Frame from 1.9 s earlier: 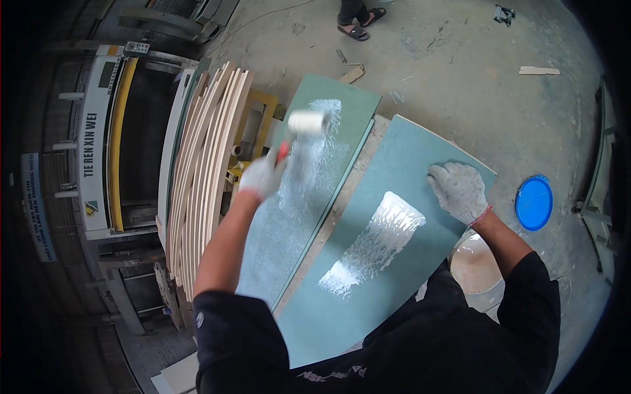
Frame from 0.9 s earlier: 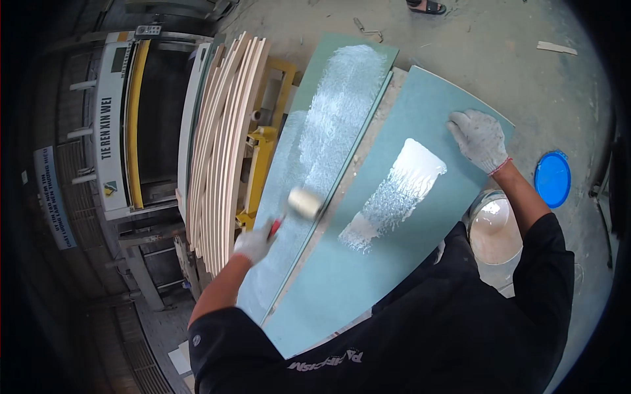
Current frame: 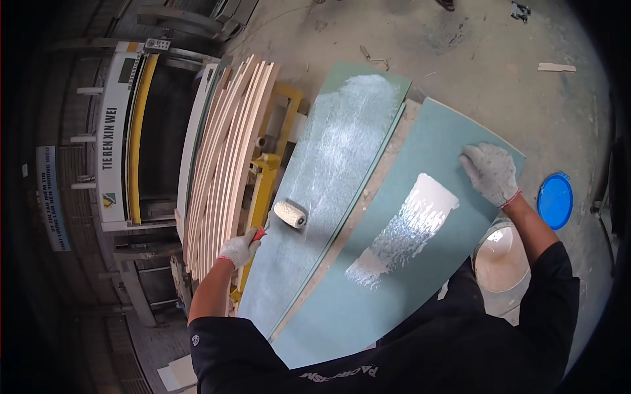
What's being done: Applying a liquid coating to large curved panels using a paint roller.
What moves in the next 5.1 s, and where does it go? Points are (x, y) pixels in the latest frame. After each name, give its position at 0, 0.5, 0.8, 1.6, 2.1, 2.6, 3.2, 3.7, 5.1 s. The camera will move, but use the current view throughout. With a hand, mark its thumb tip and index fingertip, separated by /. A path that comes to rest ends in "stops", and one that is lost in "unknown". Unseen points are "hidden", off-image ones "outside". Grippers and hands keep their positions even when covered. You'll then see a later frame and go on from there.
paint roller with red handle: (289, 214) (302, 135) (280, 226) (292, 213) (359, 100) (313, 73) (369, 71) (395, 80) (389, 79)
left hand: (260, 238)/(254, 221) (278, 172)/(272, 158) (256, 254)/(252, 241) (268, 252)/(259, 248) (369, 123)/(378, 129) (334, 86)/(338, 91) (393, 97)/(400, 107) (404, 119)/(410, 129) (361, 124)/(356, 110)

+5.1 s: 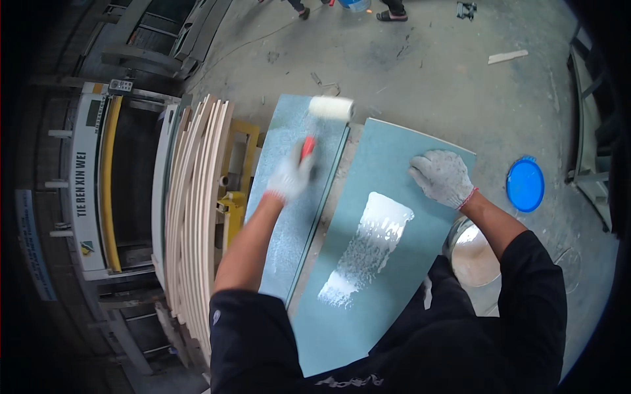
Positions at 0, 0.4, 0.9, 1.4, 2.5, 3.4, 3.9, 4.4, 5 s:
paint roller with red handle: (330, 108) (312, 136) (321, 133) (293, 117) (286, 96) (304, 121) (318, 139) (301, 234) (259, 200)
left hand: (308, 156)/(304, 143) (293, 184)/(284, 169) (298, 179)/(290, 159) (277, 158)/(266, 146) (273, 132)/(263, 125) (314, 166)/(313, 172) (313, 188)/(308, 184) (268, 274)/(261, 259) (240, 237)/(232, 224)
right hand: (416, 174)/(419, 167) (413, 176)/(416, 169) (413, 173)/(417, 166) (415, 184)/(423, 179) (416, 174)/(417, 165) stops

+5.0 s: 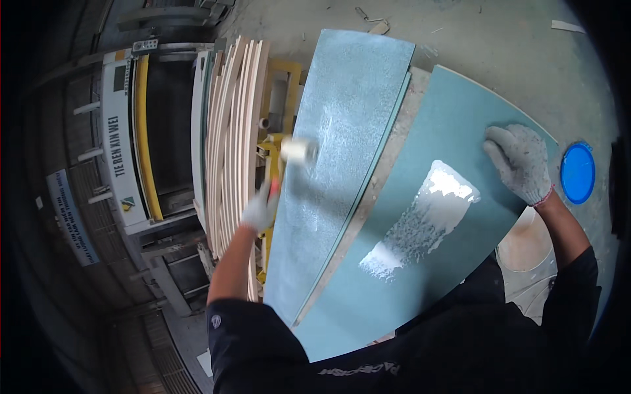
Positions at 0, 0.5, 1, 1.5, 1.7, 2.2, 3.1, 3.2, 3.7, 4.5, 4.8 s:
paint roller with red handle: (298, 151) (325, 55) (341, 78) (319, 239) (297, 306) (313, 131) (304, 107) (295, 162) (278, 295) (306, 48) (322, 66)
left hand: (277, 193)/(268, 178) (302, 109)/(293, 96) (312, 126)/(303, 109) (300, 276)/(292, 260) (281, 324)/(275, 314) (303, 166)/(295, 159) (300, 126)/(289, 109) (295, 115)/(285, 98) (267, 313)/(261, 305) (285, 96)/(279, 90) (292, 113)/(286, 105)
right hand: (493, 145)/(494, 136) (487, 146)/(488, 136) (491, 143)/(491, 132) (539, 122)/(544, 99) (508, 191)/(514, 167) (497, 213)/(503, 195) (508, 220)/(513, 201) (506, 211)/(509, 192) (515, 196)/(525, 177) (479, 226)/(482, 217) (483, 229)/(484, 217)

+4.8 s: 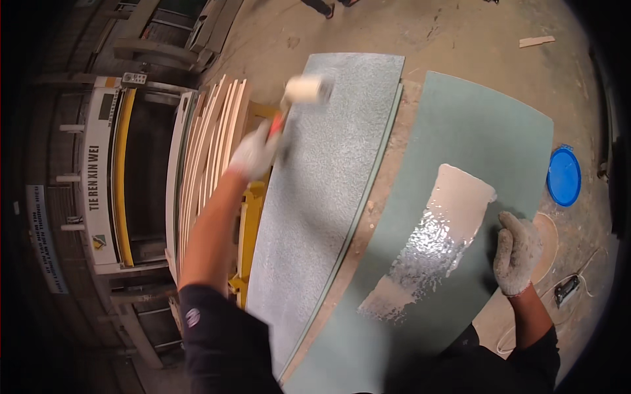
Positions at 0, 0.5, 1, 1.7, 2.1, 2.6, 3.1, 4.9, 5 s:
paint roller with red handle: (307, 90) (305, 78) (281, 308) (272, 321) (276, 356) (282, 322) (268, 376) (236, 350) (235, 348)
left hand: (273, 139)/(266, 132) (291, 126)/(278, 125) (266, 340)/(257, 326) (265, 339)/(260, 328) (263, 379)/(257, 368) (271, 330)/(266, 317) outside/(250, 385) (242, 365)/(237, 357) (242, 360)/(237, 351)

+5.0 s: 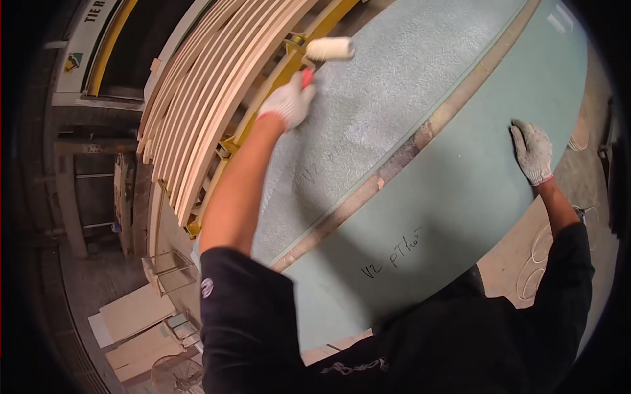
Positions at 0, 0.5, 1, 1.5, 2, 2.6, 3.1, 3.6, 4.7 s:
paint roller with red handle: (329, 49) (332, 131) (278, 222) (423, 88) (235, 273) (304, 173) (293, 150) (231, 205) (197, 265)
left hand: (317, 87)/(302, 79) (289, 172)/(283, 147) (241, 256)/(238, 232) (382, 122)/(372, 101) (208, 297)/(204, 282) (265, 220)/(259, 201) (253, 191)/(245, 176) (208, 236)/(202, 220) (204, 304)/(197, 295)
right hand: (517, 131)/(518, 124) (521, 133)/(522, 126) (520, 129)/(521, 123) (517, 130)/(519, 123) (456, 198)/(466, 187) (455, 204)/(462, 195) (446, 218)/(451, 211) (456, 214)/(464, 204) (478, 196)/(490, 181)

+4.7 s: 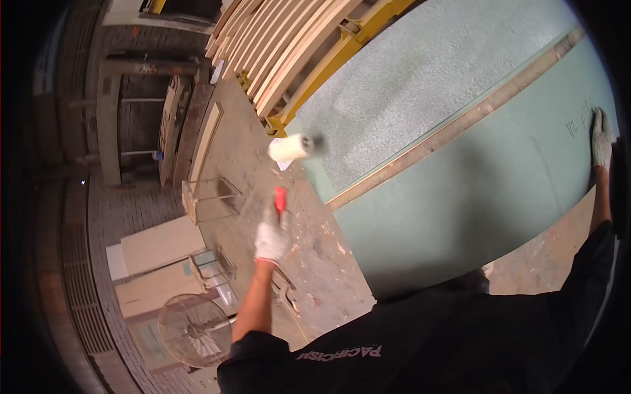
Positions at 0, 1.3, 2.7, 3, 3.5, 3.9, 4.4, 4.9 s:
paint roller with red handle: (291, 149) (344, 146) hidden hidden hidden hidden hidden hidden
left hand: (286, 214)/(275, 200) (319, 196)/(310, 173) (595, 114)/(584, 96) unknown
right hand: (597, 109)/(600, 102) (592, 108)/(594, 105) (606, 205)/(598, 204) unknown

